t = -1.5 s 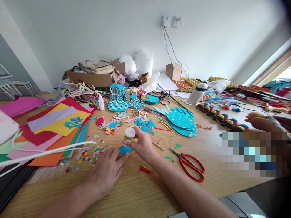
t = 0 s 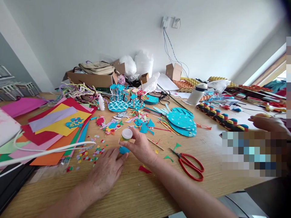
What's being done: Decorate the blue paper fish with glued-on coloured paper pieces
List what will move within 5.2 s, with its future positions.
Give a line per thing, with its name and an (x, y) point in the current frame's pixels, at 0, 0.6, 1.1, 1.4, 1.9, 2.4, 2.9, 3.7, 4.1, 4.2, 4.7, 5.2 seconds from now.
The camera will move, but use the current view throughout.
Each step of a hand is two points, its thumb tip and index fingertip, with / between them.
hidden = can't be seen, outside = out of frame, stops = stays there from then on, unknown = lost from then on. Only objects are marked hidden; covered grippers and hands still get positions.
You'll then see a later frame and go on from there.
small glue bottle with yellow label: (126, 137) (132, 137) (131, 138) (133, 138) (132, 138) (133, 137) (130, 138) (133, 136) (130, 136) (130, 137) (132, 135) (127, 140)
left hand: (119, 163)/(128, 156) (120, 164)/(128, 156) (119, 164)/(128, 156) (119, 164)/(128, 156) (119, 164)/(128, 156) (120, 164)/(127, 155) (119, 164)/(128, 155) (119, 164)/(128, 156) (120, 164)/(128, 156) (120, 164)/(128, 156) (120, 164)/(128, 156) (111, 158)/(122, 156)
right hand: (121, 142)/(125, 137) (126, 142)/(131, 139) (125, 142)/(130, 140) (126, 142)/(131, 140) (126, 142)/(132, 139) (126, 141)/(132, 139) (125, 141)/(131, 140) (126, 140)/(132, 137) (123, 140)/(128, 137) (123, 141)/(128, 138) (124, 140)/(129, 137) (122, 144)/(128, 141)

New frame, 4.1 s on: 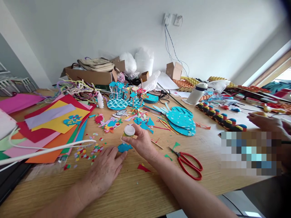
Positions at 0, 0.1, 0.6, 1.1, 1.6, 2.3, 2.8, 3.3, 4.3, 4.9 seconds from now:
small glue bottle with yellow label: (129, 134) (128, 135) (131, 134) (126, 138) (128, 139) (131, 138) (128, 139) (129, 140) (128, 139) (126, 140)
left hand: (118, 162)/(127, 154) (118, 162)/(127, 154) (118, 162)/(126, 154) (109, 156)/(120, 154) (108, 158)/(119, 160) (108, 158)/(119, 161) (109, 157)/(120, 160) stops
right hand: (121, 138)/(127, 135) (122, 139)/(127, 136) (122, 138)/(127, 135) (120, 142)/(126, 139) (120, 144)/(127, 141) (123, 144)/(129, 140) (124, 144)/(129, 141) (123, 144)/(129, 143) (122, 144)/(129, 142) (120, 146)/(127, 143)

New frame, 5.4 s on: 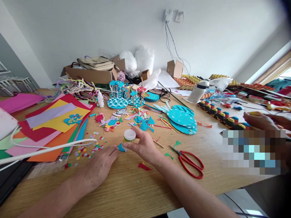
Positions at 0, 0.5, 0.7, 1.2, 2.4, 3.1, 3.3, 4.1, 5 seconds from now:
right hand: (121, 144)/(128, 141) (121, 145)/(126, 142) (120, 142)/(125, 140) (123, 142)/(129, 140) (119, 142)/(125, 138) (120, 139)/(126, 136) stops

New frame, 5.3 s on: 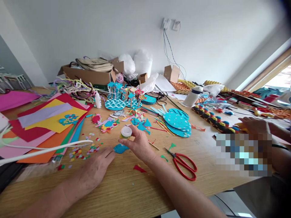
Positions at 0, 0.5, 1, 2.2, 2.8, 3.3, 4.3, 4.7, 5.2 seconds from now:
small glue bottle with yellow label: (126, 134) (123, 135) (123, 138) (161, 125) (172, 131) (169, 135) stops
left hand: (104, 159)/(116, 160) (103, 160)/(116, 159) (104, 159)/(116, 161) (103, 157)/(114, 159) (107, 148)/(111, 150) (102, 150)/(109, 150) (81, 152)/(86, 154) (86, 152)/(88, 155) (79, 146)/(83, 150)
right hand: (119, 139)/(123, 136) (117, 140)/(122, 135) (118, 143)/(124, 139) (163, 122)/(162, 120) (170, 130)/(172, 129) (168, 133)/(168, 133) (151, 146)/(148, 147) (138, 168)/(140, 172) (136, 178)/(137, 182)

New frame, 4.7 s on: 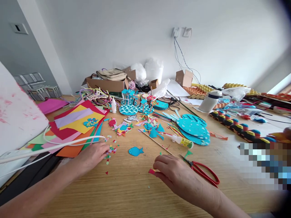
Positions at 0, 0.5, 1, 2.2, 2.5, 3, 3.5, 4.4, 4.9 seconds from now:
small yellow paper dot: hidden hidden hidden (116, 146) (126, 148) (127, 150) (124, 152) stops
left hand: (106, 152)/(107, 155) (101, 146)/(104, 150) (98, 150)/(103, 151) (119, 151)/(115, 150) (128, 150)/(124, 147) (128, 151)/(127, 150) (125, 155)/(125, 151) (124, 155)/(124, 156) (123, 155)/(123, 157)
right hand: (155, 171)/(157, 175) (153, 181)/(154, 185) (143, 192)/(145, 196) (134, 157)/(132, 158) (129, 151)/(127, 152) (130, 152)/(127, 154) (127, 154)/(125, 155) (126, 153)/(126, 154) (125, 154)/(125, 156)

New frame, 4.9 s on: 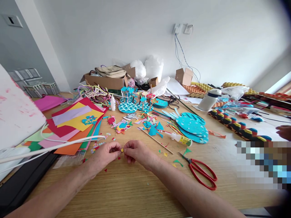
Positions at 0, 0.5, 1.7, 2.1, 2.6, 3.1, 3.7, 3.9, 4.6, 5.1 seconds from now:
small yellow paper dot: (122, 150) (138, 142) (134, 146) (133, 147) hidden hidden hidden hidden hidden hidden
small red paper dot: hidden hidden hidden hidden hidden hidden (120, 148) (123, 149) (127, 148) (132, 146)
left hand: (122, 152)/(122, 155) (118, 151)/(117, 155) (115, 151)/(115, 156) (115, 151)/(115, 156) (111, 150)/(113, 154) (111, 152)/(114, 154) (123, 150)/(123, 153) (124, 150)/(123, 155) (125, 150)/(124, 154) (122, 153)/(129, 155)
right hand: (124, 152)/(124, 154) (141, 142)/(138, 145) (138, 145)/(136, 145) (137, 147)/(136, 149) (124, 155)/(122, 157) (120, 155)/(119, 157) (121, 149)/(122, 149) (124, 149)/(125, 148) (131, 145)/(129, 148) (135, 146)/(134, 148)

